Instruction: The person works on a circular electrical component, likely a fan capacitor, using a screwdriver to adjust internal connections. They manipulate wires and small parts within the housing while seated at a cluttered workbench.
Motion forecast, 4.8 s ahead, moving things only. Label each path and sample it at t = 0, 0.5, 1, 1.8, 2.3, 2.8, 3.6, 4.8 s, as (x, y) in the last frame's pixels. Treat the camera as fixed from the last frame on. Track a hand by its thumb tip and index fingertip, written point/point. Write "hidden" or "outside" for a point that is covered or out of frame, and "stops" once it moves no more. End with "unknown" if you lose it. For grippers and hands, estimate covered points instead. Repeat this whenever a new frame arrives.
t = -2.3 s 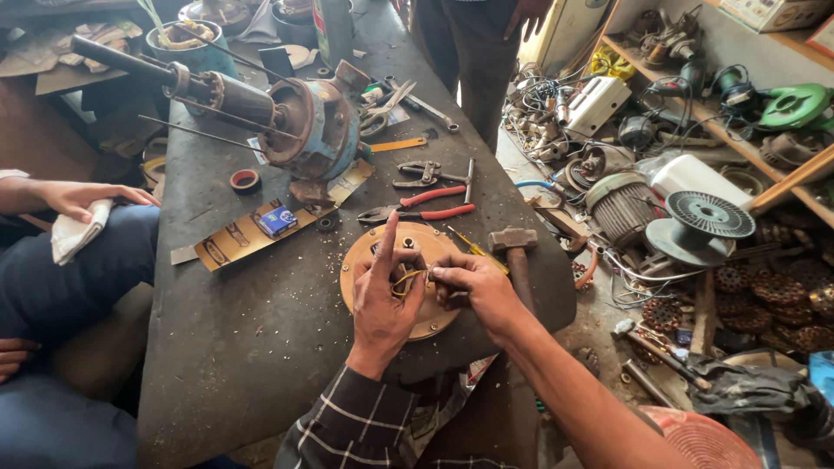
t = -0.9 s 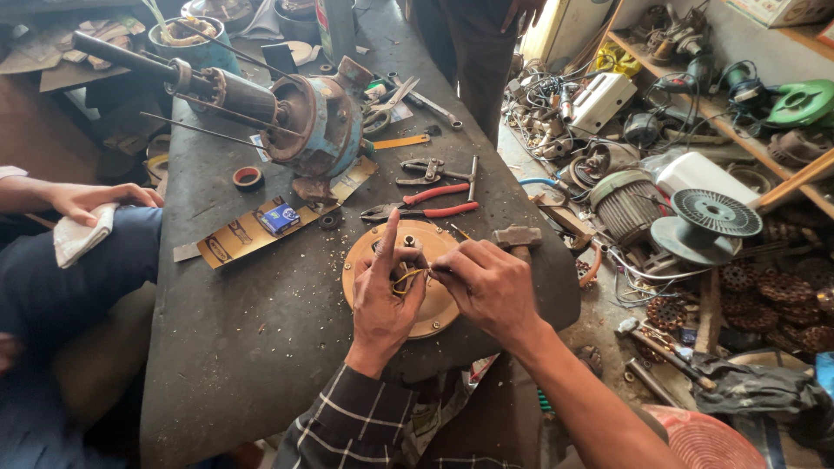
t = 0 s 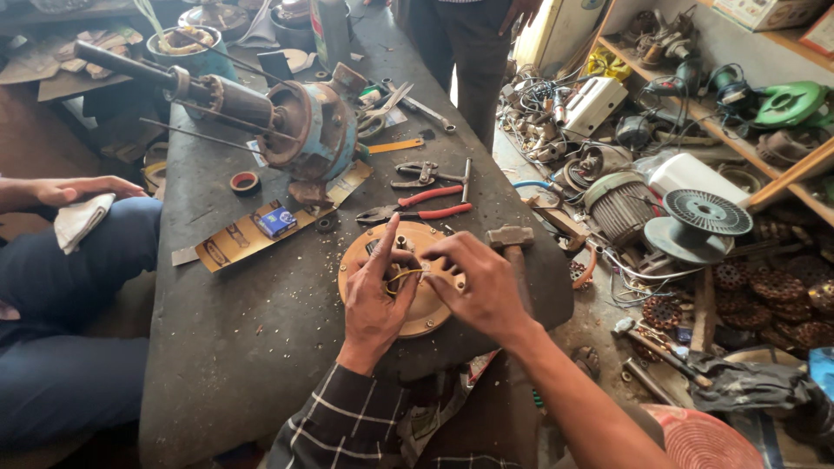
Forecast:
bunch of thin yellow and dark wires: (405, 274) (409, 269) (408, 270) (389, 262) (383, 267) (391, 267) stops
left hand: (420, 275)/(392, 214) (406, 269)/(389, 214) (394, 268)/(390, 224) (400, 271)/(380, 213) (405, 268)/(382, 216) (404, 266)/(376, 224) (394, 266)/(367, 218) (393, 260)/(362, 209)
right hand: (429, 278)/(429, 257) (427, 272)/(429, 257) (427, 262)/(428, 248) (418, 261)/(415, 251) (420, 249)/(417, 234) (412, 256)/(407, 234) (405, 261)/(408, 236) (402, 262)/(408, 236)

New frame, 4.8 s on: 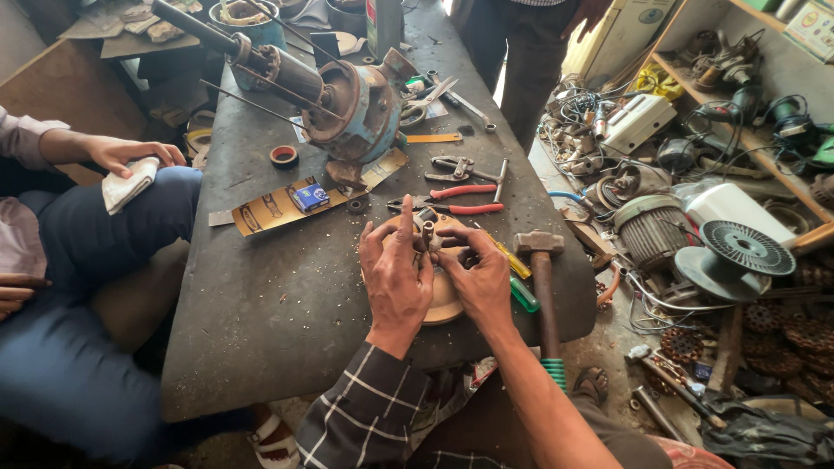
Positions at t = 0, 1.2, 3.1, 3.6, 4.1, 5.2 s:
small yellow-handled screwdriver: (508, 257) (483, 286) hidden (490, 273) (479, 276) (478, 275)
bunch of thin yellow and dark wires: (421, 257) (407, 266) hidden hidden (412, 267) (418, 264)
left hand: (424, 252)/(404, 196) (424, 259)/(395, 201) (449, 218)/(409, 159) (432, 254)/(403, 202) (426, 255)/(401, 199) (433, 252)/(416, 198)
right hand: (432, 255)/(441, 230) (484, 295)/(474, 270) (487, 249)/(487, 244) (470, 276)/(474, 263) stops

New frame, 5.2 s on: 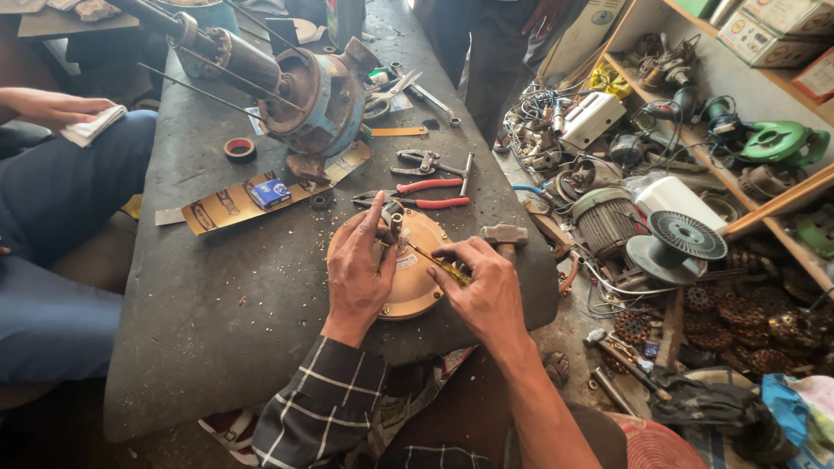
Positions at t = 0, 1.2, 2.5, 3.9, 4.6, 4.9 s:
small yellow-handled screwdriver: (443, 267) (441, 252) (437, 244) stops
bunch of thin yellow and dark wires: (382, 258) (375, 245) (371, 239) stops
left hand: (398, 245)/(378, 190) (399, 235)/(353, 173) stops
right hand: (430, 267)/(437, 253) (432, 261)/(433, 241) (430, 243)/(434, 233) (430, 251)/(434, 236) (427, 254)/(430, 236) (428, 258)/(426, 238)

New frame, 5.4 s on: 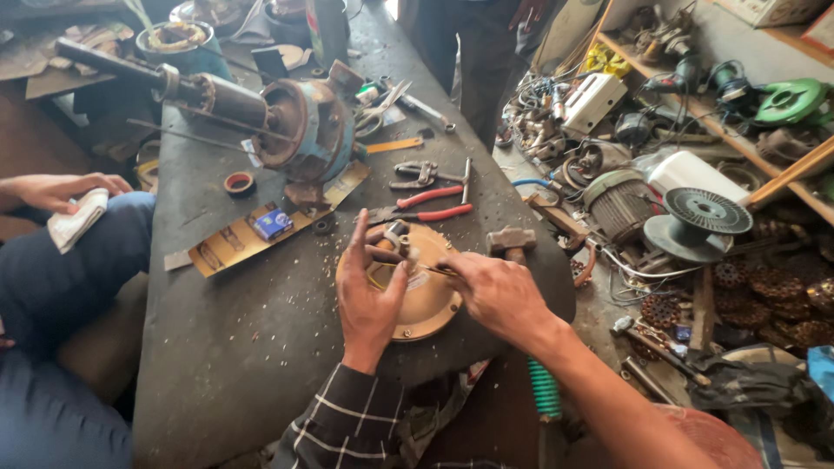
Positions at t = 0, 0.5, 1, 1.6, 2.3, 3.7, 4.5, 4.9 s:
small yellow-handled screwdriver: (447, 272) (466, 257) hidden hidden hidden hidden (456, 261) (453, 288)
bunch of thin yellow and dark wires: (379, 270) (393, 277) (399, 277) (390, 277) (399, 272) (400, 267) (393, 271) (381, 271)
left hand: (408, 263)/(361, 206) (388, 284)/(360, 226) (418, 278)/(388, 220) (413, 272)/(392, 220) (411, 274)/(390, 223) (410, 265)/(371, 216) (404, 264)/(361, 214) (402, 265)/(360, 209)
right hand: (445, 279)/(444, 262) (412, 299)/(415, 278) (423, 275)/(424, 260) (432, 266)/(427, 250) (421, 272)/(421, 261) (425, 268)/(418, 239) (450, 274)/(444, 229) (446, 295)/(439, 270)

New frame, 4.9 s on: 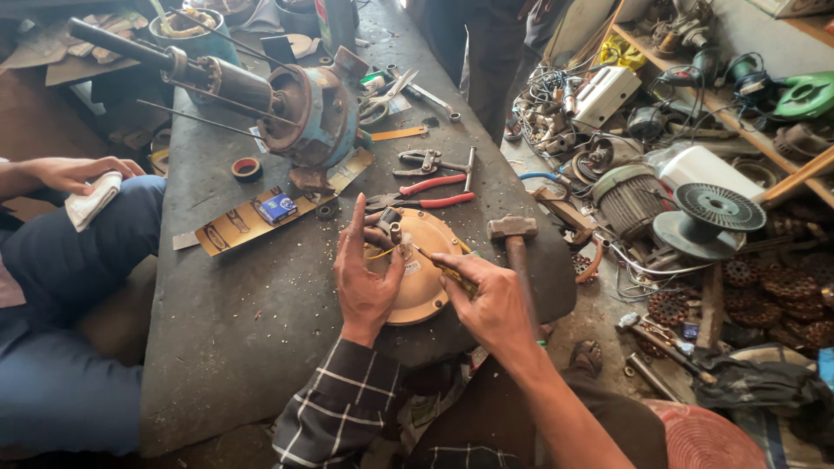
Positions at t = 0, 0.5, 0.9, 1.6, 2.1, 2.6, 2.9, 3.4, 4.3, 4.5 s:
right hand: (442, 279)/(436, 255) (445, 283)/(438, 260) (443, 281)/(437, 259) (439, 270)/(433, 250) (434, 268)/(431, 245) (439, 253)/(445, 246) (440, 257)/(448, 230) stops

